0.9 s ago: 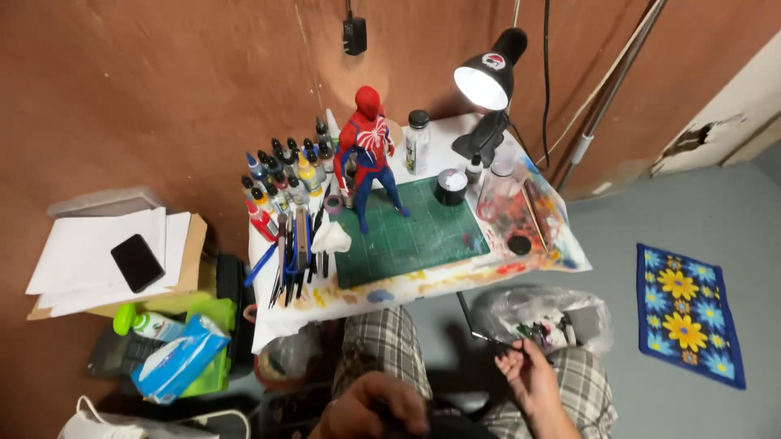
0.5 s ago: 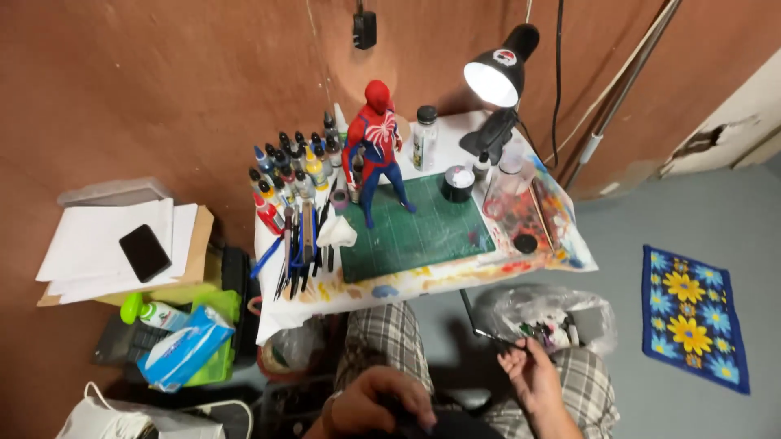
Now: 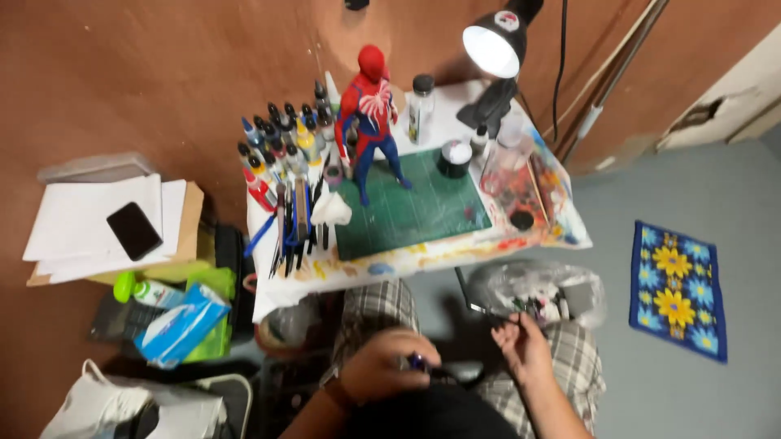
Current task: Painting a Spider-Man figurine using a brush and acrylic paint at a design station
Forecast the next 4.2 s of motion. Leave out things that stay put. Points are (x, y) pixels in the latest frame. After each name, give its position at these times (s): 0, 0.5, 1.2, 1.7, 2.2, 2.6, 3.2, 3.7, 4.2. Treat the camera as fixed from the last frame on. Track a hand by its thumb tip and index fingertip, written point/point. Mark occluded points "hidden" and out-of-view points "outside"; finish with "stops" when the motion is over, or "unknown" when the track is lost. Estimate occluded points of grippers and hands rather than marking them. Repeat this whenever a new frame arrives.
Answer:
thin black paintbrush: (492, 313) (491, 308) (491, 325) (494, 313) (491, 300) (495, 313) (489, 326) (479, 368) (495, 342)
small blue paint bottle: (412, 362) (413, 368) (410, 398) (412, 365) (413, 338) (412, 380) (450, 334) (444, 359) (457, 362)
left hand: (422, 390)/(431, 377) (409, 381)/(420, 369) (424, 385)/(434, 375) (422, 376)/(430, 363) (424, 377)/(431, 368) (429, 366)/(437, 359) (449, 348)/(459, 335) (455, 378)/(449, 344) (468, 385)/(454, 358)
right hand: (521, 315)/(513, 320) (523, 312)/(515, 317) (522, 314)/(515, 319) (523, 313)/(515, 319) (523, 316)/(518, 320) (531, 308)/(514, 307) (463, 346)/(468, 342) (455, 359)/(473, 363) (467, 375)/(464, 349)

